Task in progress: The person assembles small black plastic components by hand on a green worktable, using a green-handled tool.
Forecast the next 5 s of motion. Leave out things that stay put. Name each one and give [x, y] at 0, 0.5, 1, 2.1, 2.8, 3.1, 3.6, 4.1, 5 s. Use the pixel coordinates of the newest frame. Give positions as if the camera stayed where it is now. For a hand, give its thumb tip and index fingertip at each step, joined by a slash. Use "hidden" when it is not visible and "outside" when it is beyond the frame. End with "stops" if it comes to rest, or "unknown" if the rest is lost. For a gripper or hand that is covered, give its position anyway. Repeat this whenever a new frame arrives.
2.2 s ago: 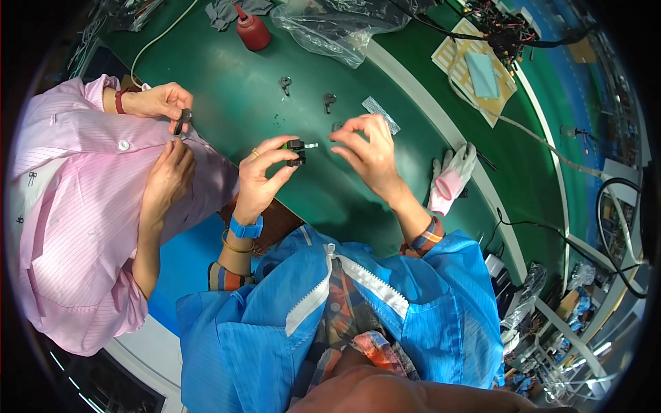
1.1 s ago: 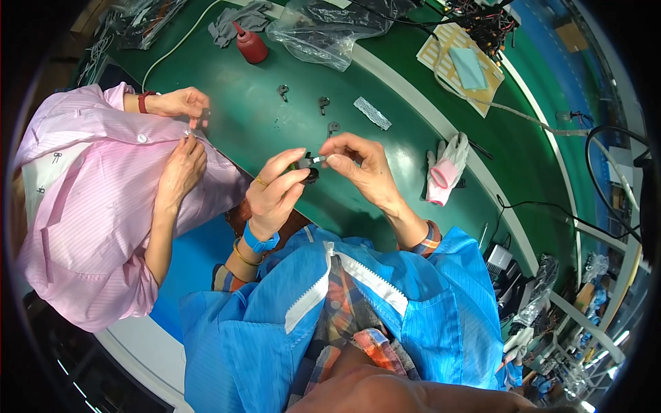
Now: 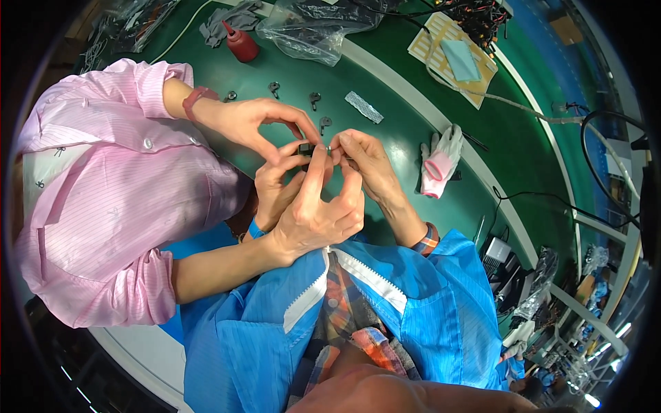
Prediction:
black earbud with green tag: [306, 149] [307, 143] [313, 135] [329, 153] [332, 147] [325, 133] [299, 119] stops
black earbud: [311, 163] [309, 158] [313, 152] [331, 168] [339, 165] [333, 150] [303, 127] [328, 133] [381, 214]
left hand: [320, 178]/[329, 160] [349, 175]/[369, 165] [313, 166]/[317, 153] [329, 183]/[331, 167] [336, 177]/[334, 160] [327, 161]/[325, 146] [304, 128]/[302, 124] [325, 143]/[323, 134] [379, 228]/[376, 214]
right hand: [340, 141]/[330, 152] [348, 150]/[345, 141] [359, 151]/[348, 147] [365, 158]/[358, 159] [368, 148]/[364, 144] [377, 147]/[379, 144] [371, 166]/[373, 166] [366, 163]/[369, 160] [391, 212]/[392, 211]

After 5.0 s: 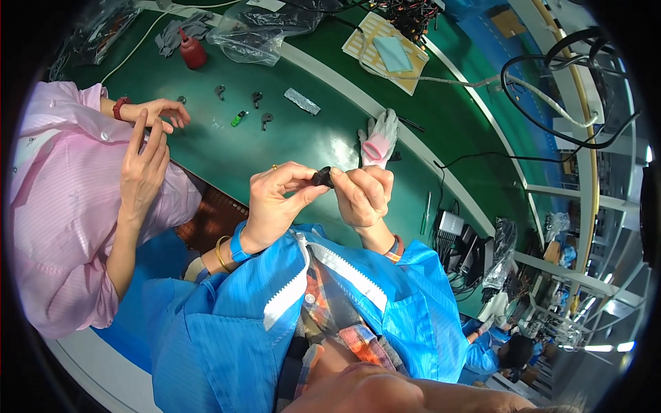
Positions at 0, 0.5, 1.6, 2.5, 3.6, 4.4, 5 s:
black earbud: [322, 178] [323, 184] [340, 238] [336, 234] [307, 193] [240, 132] [211, 118]
right hand: [331, 176]/[332, 170] [328, 186]/[329, 182] [354, 252]/[358, 255] [349, 250]/[353, 248] [343, 209]/[340, 203] [309, 169]/[304, 180] [306, 166]/[304, 175]

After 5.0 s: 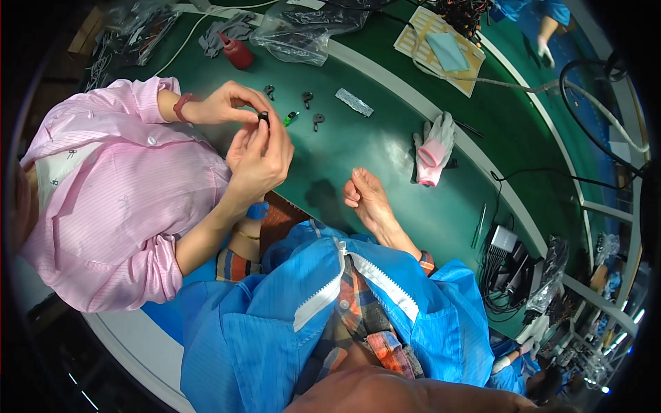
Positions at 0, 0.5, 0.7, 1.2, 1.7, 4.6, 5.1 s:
black earbud: [262, 118] [195, 126] stops
left hand: [265, 146]/[280, 132] [296, 178]/[298, 172] [303, 181]/[305, 175] [302, 181]/[304, 176] [307, 189]/[309, 183] [319, 197]/[322, 192] [318, 198]/[322, 193]

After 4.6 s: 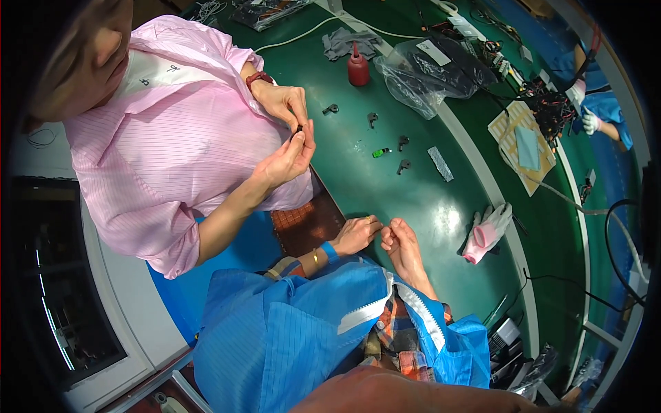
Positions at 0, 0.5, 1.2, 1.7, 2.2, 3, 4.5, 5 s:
black earbud with green tag: [381, 152] [381, 152] [381, 152] [381, 152] [381, 151] [400, 194] [394, 216] [373, 166]
left hand: [377, 234]/[381, 230] [375, 234]/[380, 230] [374, 235]/[380, 232] [374, 220]/[378, 214] [378, 155]/[380, 143] [392, 200]/[396, 191] [395, 225]/[398, 215] [372, 171]/[372, 165]

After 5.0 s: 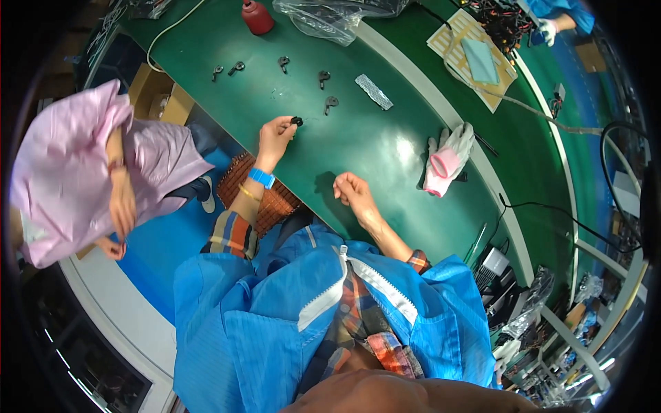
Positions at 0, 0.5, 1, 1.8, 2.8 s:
stool with brown bamboo seat mat: [258, 194] [258, 194] [258, 194] [261, 184] [266, 171]
left hand: [294, 130]/[293, 122] [262, 121]/[260, 114] [224, 208]/[223, 205] [243, 171]/[241, 162] [243, 160]/[250, 153]
right hand: [338, 181]/[335, 188] [315, 191]/[314, 196] [247, 188]/[252, 196] [277, 176]/[268, 174] [312, 161]/[312, 162]

